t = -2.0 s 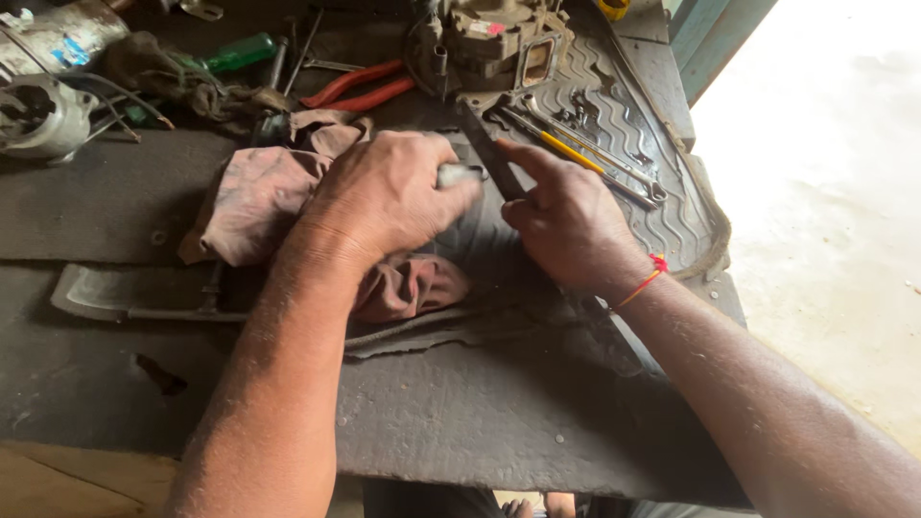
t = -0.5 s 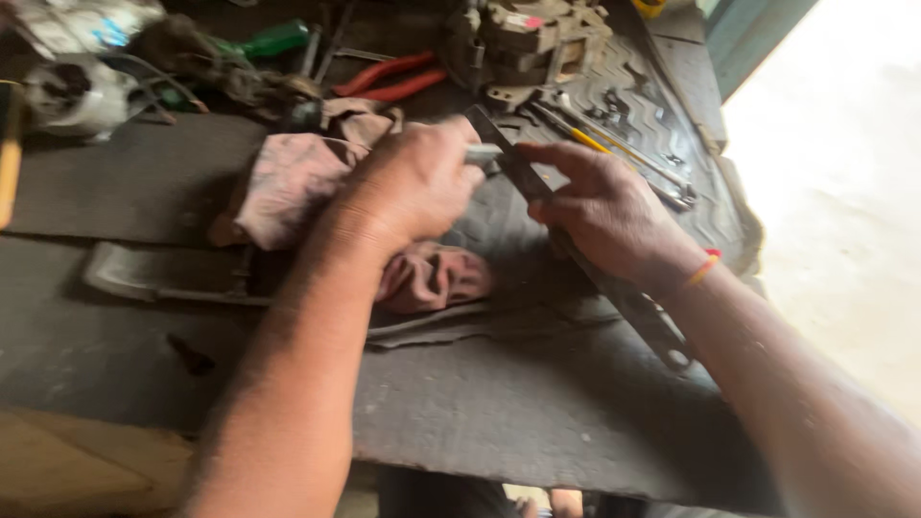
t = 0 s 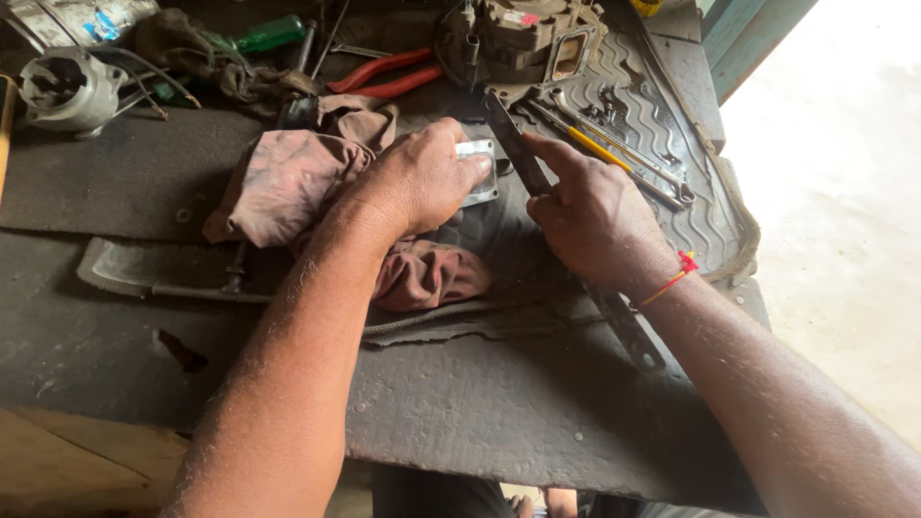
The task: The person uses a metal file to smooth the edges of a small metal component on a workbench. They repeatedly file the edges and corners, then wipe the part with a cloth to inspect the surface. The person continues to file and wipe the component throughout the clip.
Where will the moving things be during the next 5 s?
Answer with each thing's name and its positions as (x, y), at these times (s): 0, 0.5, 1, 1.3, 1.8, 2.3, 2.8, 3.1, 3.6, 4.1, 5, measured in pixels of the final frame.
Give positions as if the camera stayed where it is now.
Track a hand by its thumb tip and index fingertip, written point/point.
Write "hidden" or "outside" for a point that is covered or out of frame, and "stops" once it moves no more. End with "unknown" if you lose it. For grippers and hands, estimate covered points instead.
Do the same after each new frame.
flat metal file blade: (571, 232) (569, 228) (584, 230) (581, 235) (582, 236) stops
small square metal component with spout: (476, 171) (476, 165) (481, 171) (487, 167) (480, 170) (502, 163) (513, 171) (511, 160) (494, 163) (492, 167) (504, 136)
left hand: (483, 164)/(460, 149) (487, 167)/(470, 161) (489, 168)/(474, 163) (495, 160)/(482, 167) (490, 164)/(476, 163) (508, 182)/(496, 160) (496, 165)/(499, 168) (524, 149)/(494, 155) (509, 161)/(501, 153) (497, 192)/(494, 147) (504, 190)/(484, 124)
right hand: (537, 205)/(528, 136) (535, 207)/(510, 144) (551, 203)/(550, 130) (554, 208)/(536, 142) (563, 207)/(531, 140) (565, 205)/(535, 138) (566, 206)/(538, 139) (566, 205)/(538, 138) (562, 205)/(534, 140) (562, 202)/(536, 137) (556, 201)/(535, 135)

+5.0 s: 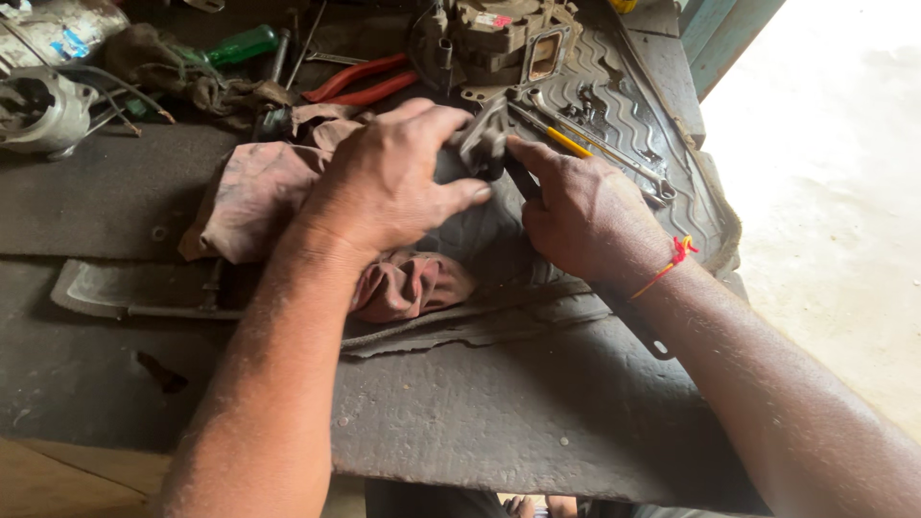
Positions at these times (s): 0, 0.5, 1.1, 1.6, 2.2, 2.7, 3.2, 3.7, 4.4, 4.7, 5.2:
flat metal file blade: (571, 235) (574, 232) (573, 265) (573, 268) (570, 257) (566, 244) (561, 238) (559, 240) (572, 256) stops
small square metal component with spout: (481, 141) (463, 162) (459, 174) (459, 174) (466, 171) (480, 174) (487, 176) (459, 168) (456, 167) (458, 170) (454, 176)
left hand: (482, 195)/(460, 130) (432, 164)/(453, 121) (471, 196)/(442, 152) (468, 197)/(438, 149) (465, 190)/(458, 141) (453, 162)/(487, 149) (504, 236)/(473, 161) (493, 190)/(473, 163) (468, 177)/(446, 150) (470, 175)/(447, 160) (466, 202)/(459, 150)
right hand: (536, 203)/(513, 139) (540, 208)/(525, 143) (536, 235)/(517, 169) (541, 237)/(519, 167) (543, 231)/(514, 165) (534, 214)/(507, 153) (528, 211)/(505, 148) (529, 209)/(509, 143) (538, 230)/(516, 164) stops

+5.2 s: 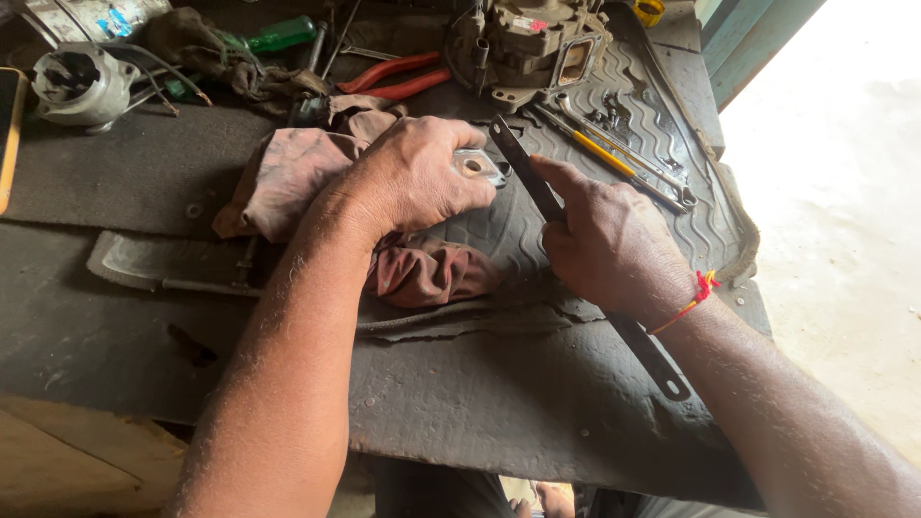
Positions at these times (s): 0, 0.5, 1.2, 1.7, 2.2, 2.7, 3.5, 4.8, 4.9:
flat metal file blade: (586, 258) (582, 244) (592, 218) (668, 195) (624, 221) (622, 221) (618, 209) (618, 223) (617, 221)
left hand: (487, 194)/(480, 143) (457, 187)/(499, 134) (477, 203)/(480, 134) (482, 203)/(469, 131) (498, 194)/(462, 149) (502, 193)/(464, 163) (497, 199)/(469, 164) (474, 180)/(467, 145) (483, 194)/(466, 149)
right hand: (559, 224)/(539, 160) (556, 216)/(534, 148) (570, 187)/(565, 127) (614, 135)/(608, 94) (552, 185)/(548, 142) (536, 179)/(514, 148) (534, 162)/(514, 134) (532, 172)/(516, 153) (539, 171)/(517, 153)

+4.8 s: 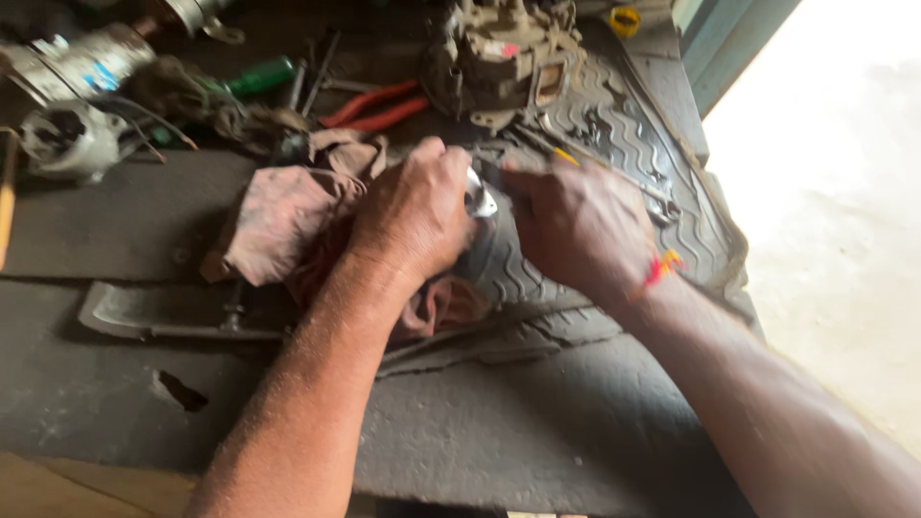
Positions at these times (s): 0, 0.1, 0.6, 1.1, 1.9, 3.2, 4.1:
flat metal file blade: (604, 242) (604, 240) (608, 242) (607, 238) (595, 231) (579, 230) (593, 232)
left hand: (462, 209)/(452, 175) (472, 221)/(452, 179) (488, 210)/(447, 180) (494, 196)/(452, 194) (484, 158)/(458, 191) (462, 141)/(445, 174) (452, 141)/(437, 160)

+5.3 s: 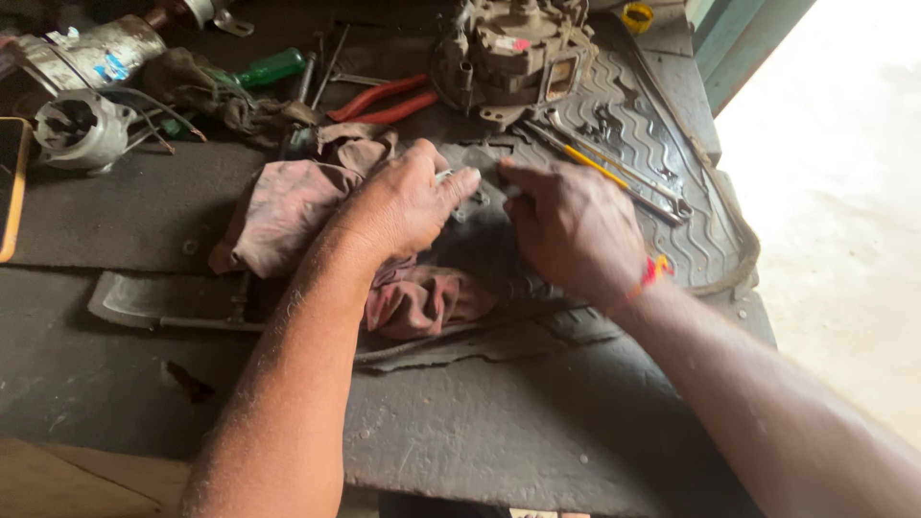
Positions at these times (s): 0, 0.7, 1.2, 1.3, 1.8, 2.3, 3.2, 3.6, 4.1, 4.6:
flat metal file blade: (587, 230) (595, 229) (591, 225) (587, 231) (587, 226) (589, 222) (668, 261) stops
small square metal component with spout: (463, 193) (478, 199) (477, 193) (470, 194) (478, 192) (470, 175) (482, 141) (498, 153) (484, 173) (519, 185)
dirty pink cloth: (331, 230) (331, 230) (331, 230) (331, 230) (331, 230) (331, 230) (331, 230) (331, 230) (389, 236) (441, 227)
left hand: (477, 174)/(440, 170) (478, 185)/(461, 181) (474, 180)/(450, 191) (474, 175)/(446, 185) (480, 170)/(450, 182) (490, 194)/(470, 180) (482, 150)/(496, 154) (444, 150)/(425, 125) (365, 116)/(371, 123) (435, 114)/(452, 116)
right hand: (512, 205)/(503, 170) (524, 197)/(518, 159) (525, 188)/(504, 165) (514, 201)/(498, 171) (519, 196)/(506, 165) (517, 192)/(507, 155) (477, 210)/(500, 151) (511, 160)/(523, 180) (511, 172)/(498, 179) (539, 150)/(535, 164)

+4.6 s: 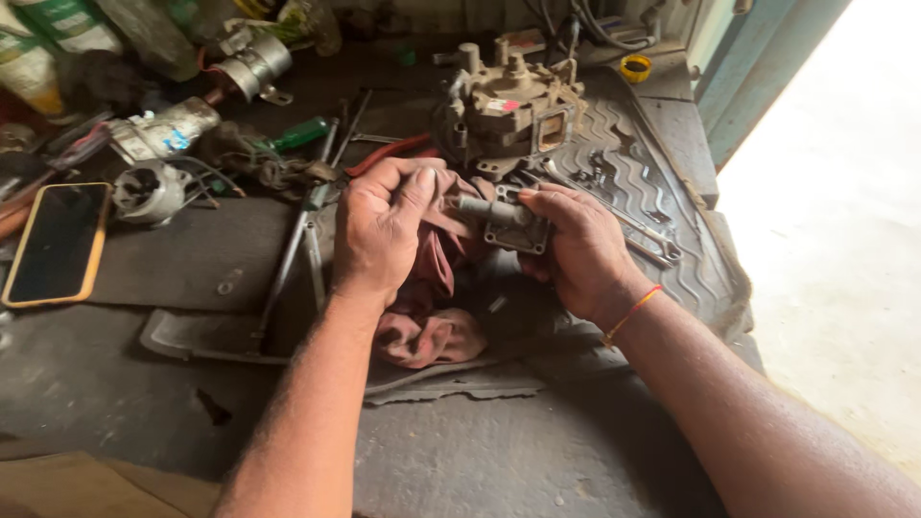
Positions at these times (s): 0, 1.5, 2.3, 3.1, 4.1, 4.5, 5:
small square metal component with spout: (511, 224) (489, 188) (487, 211) (494, 207) (509, 206) (509, 217) (502, 215)
dirty pink cloth: (429, 266) (453, 261) (452, 266) (453, 274) (423, 282) (433, 304) (433, 304)
left hand: (428, 166)/(445, 166) (443, 163)/(455, 157) (453, 174)/(459, 171) (442, 164)/(456, 171) (380, 169)/(377, 132) (478, 210)/(476, 196) (463, 182)/(467, 195)
right hand: (528, 193)/(525, 205) (540, 149)/(530, 187) (503, 214)/(503, 213) (496, 232)/(516, 208) (536, 215)/(521, 179) (540, 215)/(514, 190) (527, 222)/(516, 183)

